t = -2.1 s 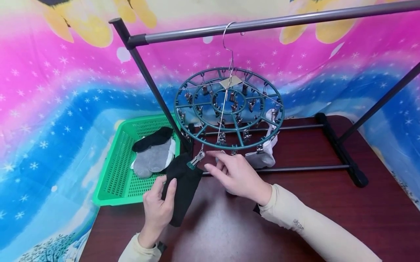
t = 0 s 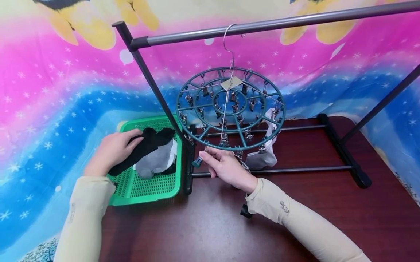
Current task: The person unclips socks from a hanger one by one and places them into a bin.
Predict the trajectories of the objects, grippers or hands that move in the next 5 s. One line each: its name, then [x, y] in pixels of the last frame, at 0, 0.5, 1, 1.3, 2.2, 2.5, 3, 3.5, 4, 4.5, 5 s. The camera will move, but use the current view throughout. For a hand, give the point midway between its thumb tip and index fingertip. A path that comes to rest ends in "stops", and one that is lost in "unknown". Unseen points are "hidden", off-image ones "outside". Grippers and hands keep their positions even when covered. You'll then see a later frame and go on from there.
black sock: [136, 151] [157, 145] [162, 147] [165, 158] [162, 159] [163, 159] [158, 158] stops
left hand: [145, 138] [162, 136] [164, 144] [162, 157] [155, 164] [157, 166] [158, 159] [166, 190] stops
right hand: [201, 157] [202, 156] [204, 158] [203, 159] [203, 160] [203, 160] [204, 161] [203, 161] [206, 170] [266, 120] [268, 134]

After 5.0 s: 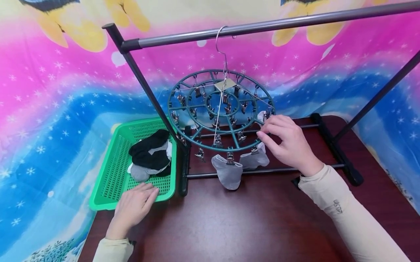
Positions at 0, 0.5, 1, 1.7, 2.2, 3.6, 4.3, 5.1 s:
gray sock: [228, 172] [228, 172] [228, 172] [228, 172] [203, 171] [187, 186] [187, 188] [188, 190]
left hand: [160, 193] [160, 193] [160, 193] [179, 173] [194, 156] [188, 172] stops
right hand: [260, 135] [250, 146] [235, 151] [230, 153] [231, 153] [214, 172] [190, 158] [190, 159]

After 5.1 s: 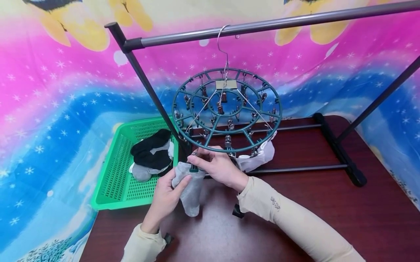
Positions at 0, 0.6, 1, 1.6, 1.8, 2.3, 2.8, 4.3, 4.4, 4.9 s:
gray sock: [190, 190] [189, 195] [174, 196] [149, 174] [137, 169] [131, 157] [138, 153] [143, 152] stops
left hand: [192, 174] [193, 184] [178, 185] [141, 158] [132, 150] [130, 141] [135, 140] [140, 142] [141, 142] [148, 140]

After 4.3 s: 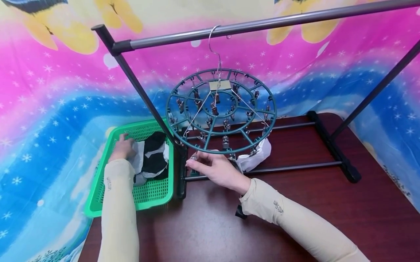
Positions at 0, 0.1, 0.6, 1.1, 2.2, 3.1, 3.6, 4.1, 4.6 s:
gray sock: [138, 156] [138, 156] [137, 158] [128, 159] stops
gray sock: [236, 166] [236, 166] [236, 166] [236, 166] [236, 166] [236, 166] [236, 166] [196, 186] [191, 193]
left hand: [135, 145] [135, 145] [142, 143] [152, 151] [149, 201] [150, 201] [190, 165] [200, 176] [194, 185]
right hand: [191, 165] [191, 165] [191, 165] [190, 164] [243, 136] [259, 121] [254, 126] [252, 129] [241, 155]

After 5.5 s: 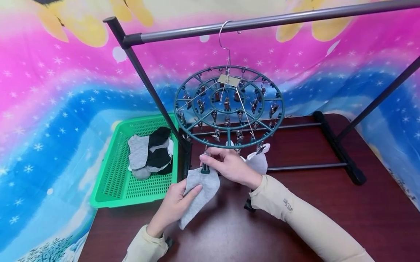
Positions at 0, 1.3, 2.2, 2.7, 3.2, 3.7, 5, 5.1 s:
gray sock: [200, 193] [169, 184] [145, 144] [150, 150] [150, 153] stops
left hand: [204, 187] [172, 177] [148, 129] [148, 137] [151, 143] [152, 147] [163, 194] [163, 194]

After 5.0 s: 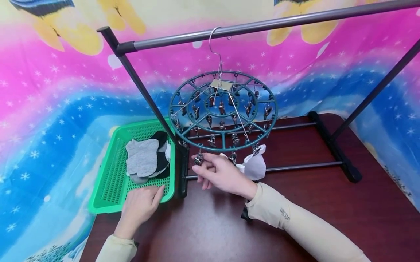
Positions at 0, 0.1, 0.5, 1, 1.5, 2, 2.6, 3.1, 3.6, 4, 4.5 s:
white sock: [238, 167] [238, 167] [238, 167] [238, 167] [238, 167] [238, 167] [238, 167] [206, 186] [202, 198] stops
left hand: [161, 197] [160, 197] [159, 197] [159, 197] [159, 197] [156, 199] [190, 168] [207, 176] [206, 181] stops
right hand: [195, 165] [198, 165] [237, 134] [260, 115] [254, 129] [248, 141] [245, 145] [246, 141] [227, 164] [207, 163] [211, 168]

